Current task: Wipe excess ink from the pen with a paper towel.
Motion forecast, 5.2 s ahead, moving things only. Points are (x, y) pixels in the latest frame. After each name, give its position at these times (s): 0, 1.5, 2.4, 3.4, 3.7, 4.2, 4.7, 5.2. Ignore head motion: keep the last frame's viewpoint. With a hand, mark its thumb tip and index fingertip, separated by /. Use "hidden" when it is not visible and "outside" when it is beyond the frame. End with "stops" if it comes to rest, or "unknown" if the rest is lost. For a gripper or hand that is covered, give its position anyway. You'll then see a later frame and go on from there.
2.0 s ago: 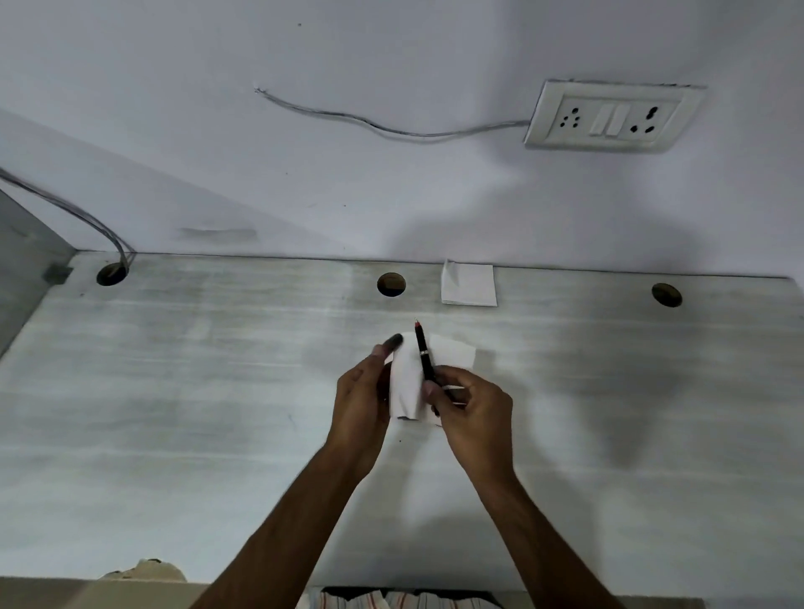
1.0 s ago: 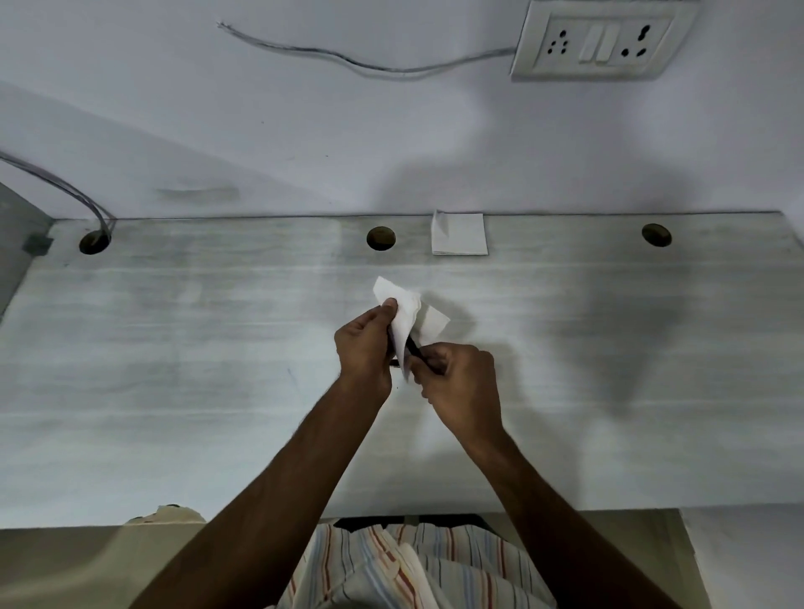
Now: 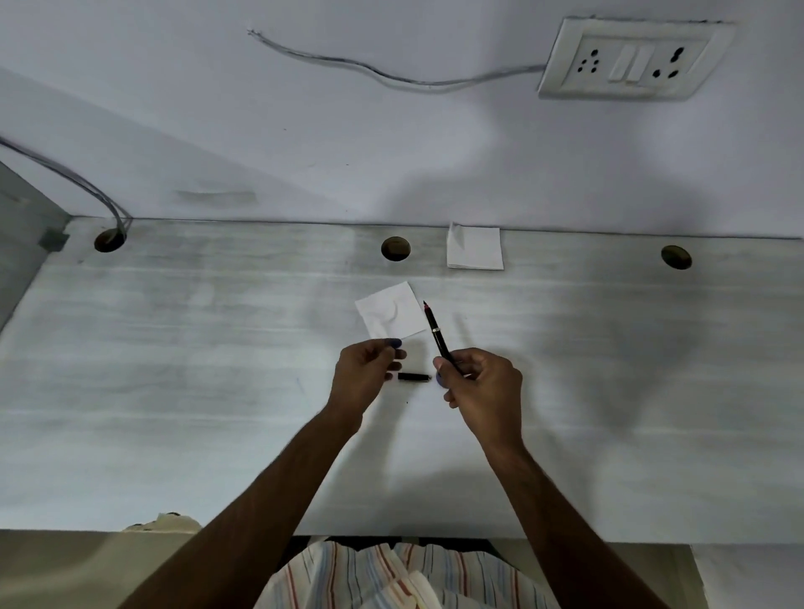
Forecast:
black fountain pen: (441, 343) (426, 341) (433, 369) (453, 324) (459, 333) (462, 327) (444, 371) (437, 369)
white paper towel: (391, 313) (413, 303) (423, 347) (440, 374) (445, 385) (448, 366) (422, 398) (426, 354)
left hand: (386, 351)/(400, 345) (411, 305)/(416, 319) (424, 349)/(440, 361) (432, 373)/(453, 384) (444, 371)/(454, 377) (438, 358)/(443, 398) (422, 370)/(432, 371) (422, 354)/(435, 354)
right hand: (441, 359)/(443, 362) (425, 350)/(421, 357) (424, 375)/(427, 368) (446, 332)/(448, 333) (463, 311)/(464, 310) (458, 312)/(458, 319) (435, 350)/(432, 353) (428, 374)/(428, 354)

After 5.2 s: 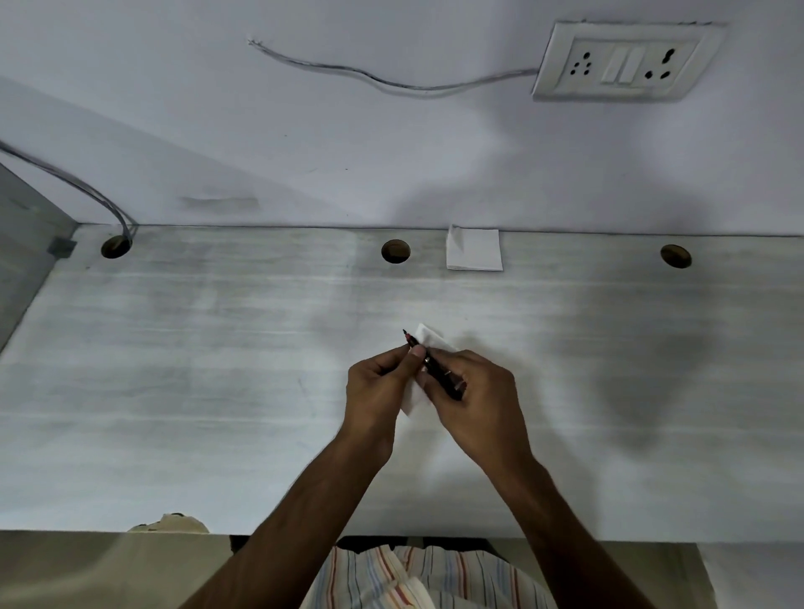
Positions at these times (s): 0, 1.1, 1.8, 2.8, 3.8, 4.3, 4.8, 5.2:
black fountain pen: (435, 367) (427, 370) (465, 332) (430, 351) (427, 354) (429, 349) (431, 360) (441, 340)
white paper towel: (423, 352) (414, 325) (403, 334) (406, 303) (430, 318) (410, 299) (370, 298) (430, 326)
left hand: (420, 352)/(433, 351) (407, 336)/(426, 346) (400, 347)/(409, 324) (410, 318)/(425, 310) (410, 313)/(426, 316) (399, 309)/(421, 313) (368, 305)/(380, 308) (409, 340)/(428, 337)
right hand: (425, 371)/(425, 352) (427, 369)/(412, 378) (460, 346)/(463, 335) (442, 361)/(421, 361) (427, 362)/(424, 373) (431, 357)/(418, 369) (443, 379)/(442, 389) (446, 353)/(440, 361)

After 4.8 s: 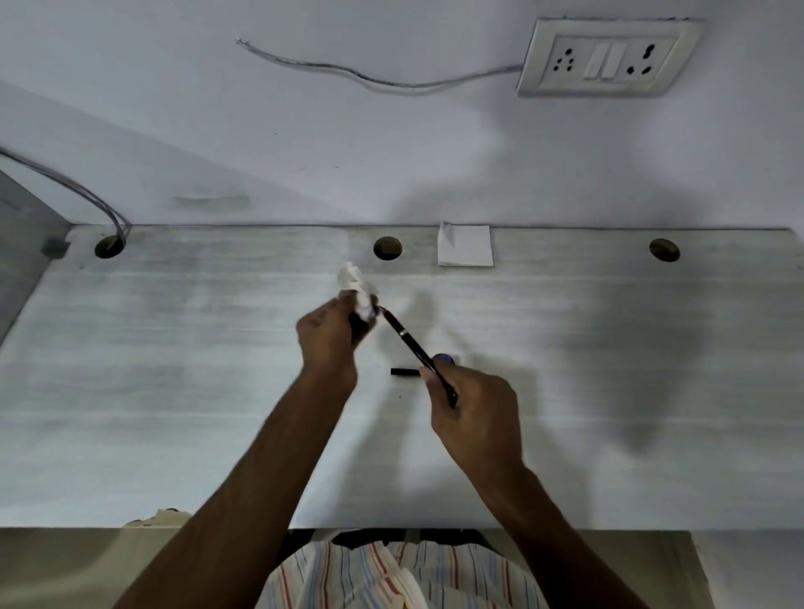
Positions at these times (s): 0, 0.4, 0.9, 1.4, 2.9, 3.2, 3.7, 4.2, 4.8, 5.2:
black fountain pen: (417, 352) (427, 331) (427, 338) (423, 278) (413, 341) (411, 348) (427, 319) (425, 349) (440, 405) (444, 424)
white paper towel: (358, 291) (417, 318) (423, 308) (427, 308) (395, 303) (400, 312) (405, 336) (412, 341) (389, 386) (407, 397)
left hand: (356, 299)/(367, 302) (397, 333)/(415, 329) (401, 316)/(429, 325) (400, 311)/(414, 303) (394, 295)/(405, 308) (398, 301)/(411, 321) (410, 336)/(426, 337) (407, 346)/(414, 332) (376, 395)/(382, 383) (397, 420)/(405, 412)
right hand: (429, 369)/(428, 380) (431, 344)/(426, 352) (434, 340)/(418, 362) (445, 335)/(424, 353) (423, 354)/(408, 365) (413, 352)/(404, 356) (425, 323)/(429, 316) (422, 353)/(423, 340) (443, 409)/(437, 403) (442, 427)/(440, 419)

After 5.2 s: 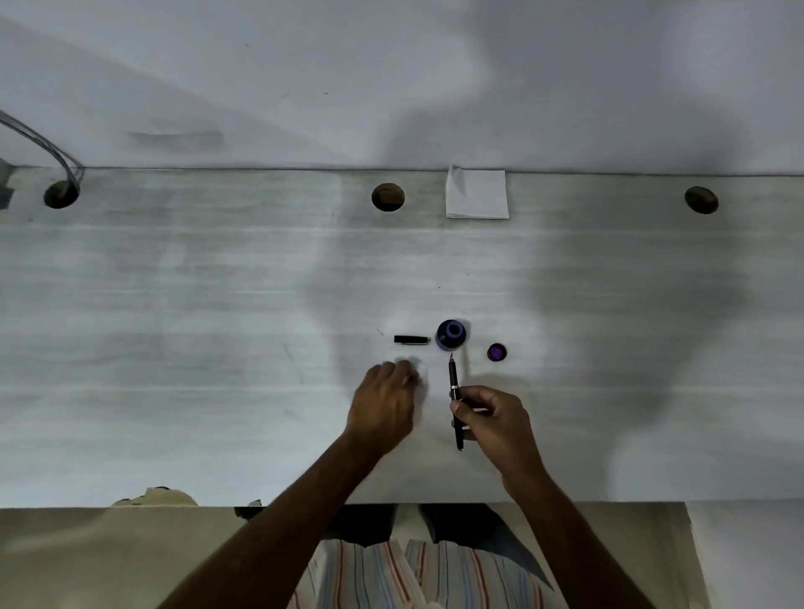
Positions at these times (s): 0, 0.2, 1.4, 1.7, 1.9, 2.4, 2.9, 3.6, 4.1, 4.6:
black fountain pen: (456, 401) (454, 405) (461, 372) (504, 323) (518, 292) (512, 295) (499, 318) (470, 376) (480, 380) (481, 369)
white paper towel: (413, 368) (413, 362) (375, 372) (419, 293) (449, 297) (395, 260) (383, 315) hidden hidden (387, 353)
black pen cap: (411, 339) (411, 339) (411, 339) (411, 339) (411, 339) (411, 339) (411, 339) (418, 355) (414, 350) (422, 343)
left hand: (403, 394)/(411, 383) (398, 402)/(404, 369) (363, 382)/(368, 382) (409, 299)/(414, 302) (444, 293)/(440, 298) (388, 270)/(384, 272) (386, 319)/(390, 315) (407, 357)/(400, 355) (415, 355)/(417, 352) (419, 344)/(426, 340)
right hand: (455, 404)/(452, 395) (452, 406)/(450, 397) (458, 376)/(458, 362) (501, 325)/(505, 309) (513, 296)/(520, 280) (507, 298)/(513, 282) (495, 328)/(497, 312) (470, 380)/(468, 369) (483, 383)/(476, 372) (487, 374)/(477, 358)

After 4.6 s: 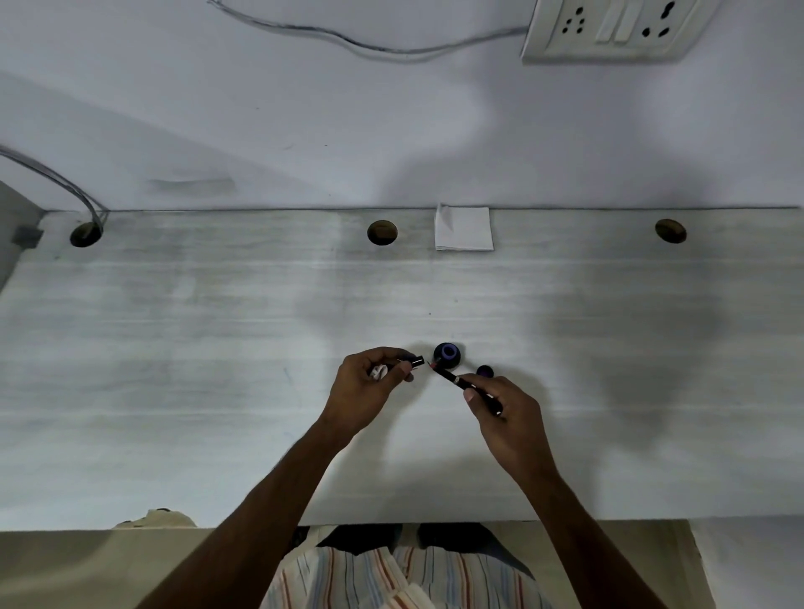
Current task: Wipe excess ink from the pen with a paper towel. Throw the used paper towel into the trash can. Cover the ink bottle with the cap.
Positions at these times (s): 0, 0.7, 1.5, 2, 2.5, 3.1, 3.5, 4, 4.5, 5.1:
black fountain pen: (466, 387) (431, 393) (405, 381) (413, 391) stops
white paper towel: (378, 372) hidden hidden hidden (200, 578) (242, 528) hidden hidden hidden hidden
round ink bottle cap: (485, 372) (485, 372) (485, 372) (485, 372) (485, 372) (485, 372) (485, 372) (485, 372) (485, 372) (428, 343)
left hand: (407, 363)/(413, 360) (406, 357)/(412, 374) (406, 372)/(401, 381) (375, 390)/(369, 375) (200, 562)/(199, 571) (238, 526)/(233, 539) (194, 563)/(196, 551) (294, 426)/(295, 414) (425, 370)/(423, 358) (435, 354)/(440, 336)
right hand: (471, 390)/(461, 375) (430, 400)/(430, 395) (420, 408)/(426, 404) (417, 404)/(415, 402) (249, 503)/(244, 503) (203, 483)/(194, 478) (213, 481)/(206, 479) (353, 392)/(344, 386) (482, 384)/(481, 366) (465, 369)/(469, 335)

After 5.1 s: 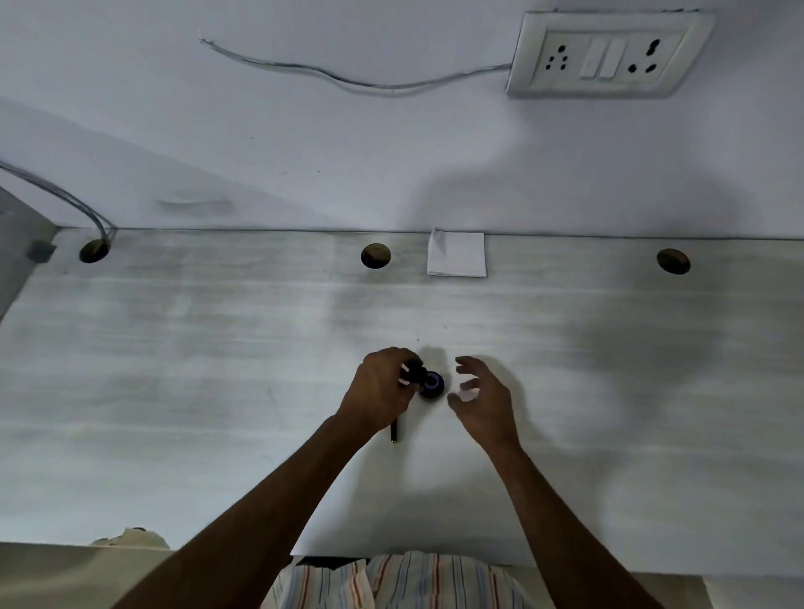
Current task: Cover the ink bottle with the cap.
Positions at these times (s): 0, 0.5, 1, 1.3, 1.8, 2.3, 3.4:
round ink bottle cap: (412, 370) (433, 379) (440, 381) (438, 384) (446, 386) (444, 384) (435, 382)
left hand: (414, 385)/(420, 366) (433, 376)/(416, 380) (424, 381)/(429, 376) (430, 380)/(428, 373) (428, 380)/(428, 381) (429, 374)/(426, 381) (399, 410)/(385, 414)
right hand: (446, 400)/(452, 365) (423, 398)/(427, 384) (423, 399)/(429, 385) (426, 398)/(433, 392) (433, 396)/(434, 394) (428, 397)/(431, 393) (429, 398)/(437, 379)

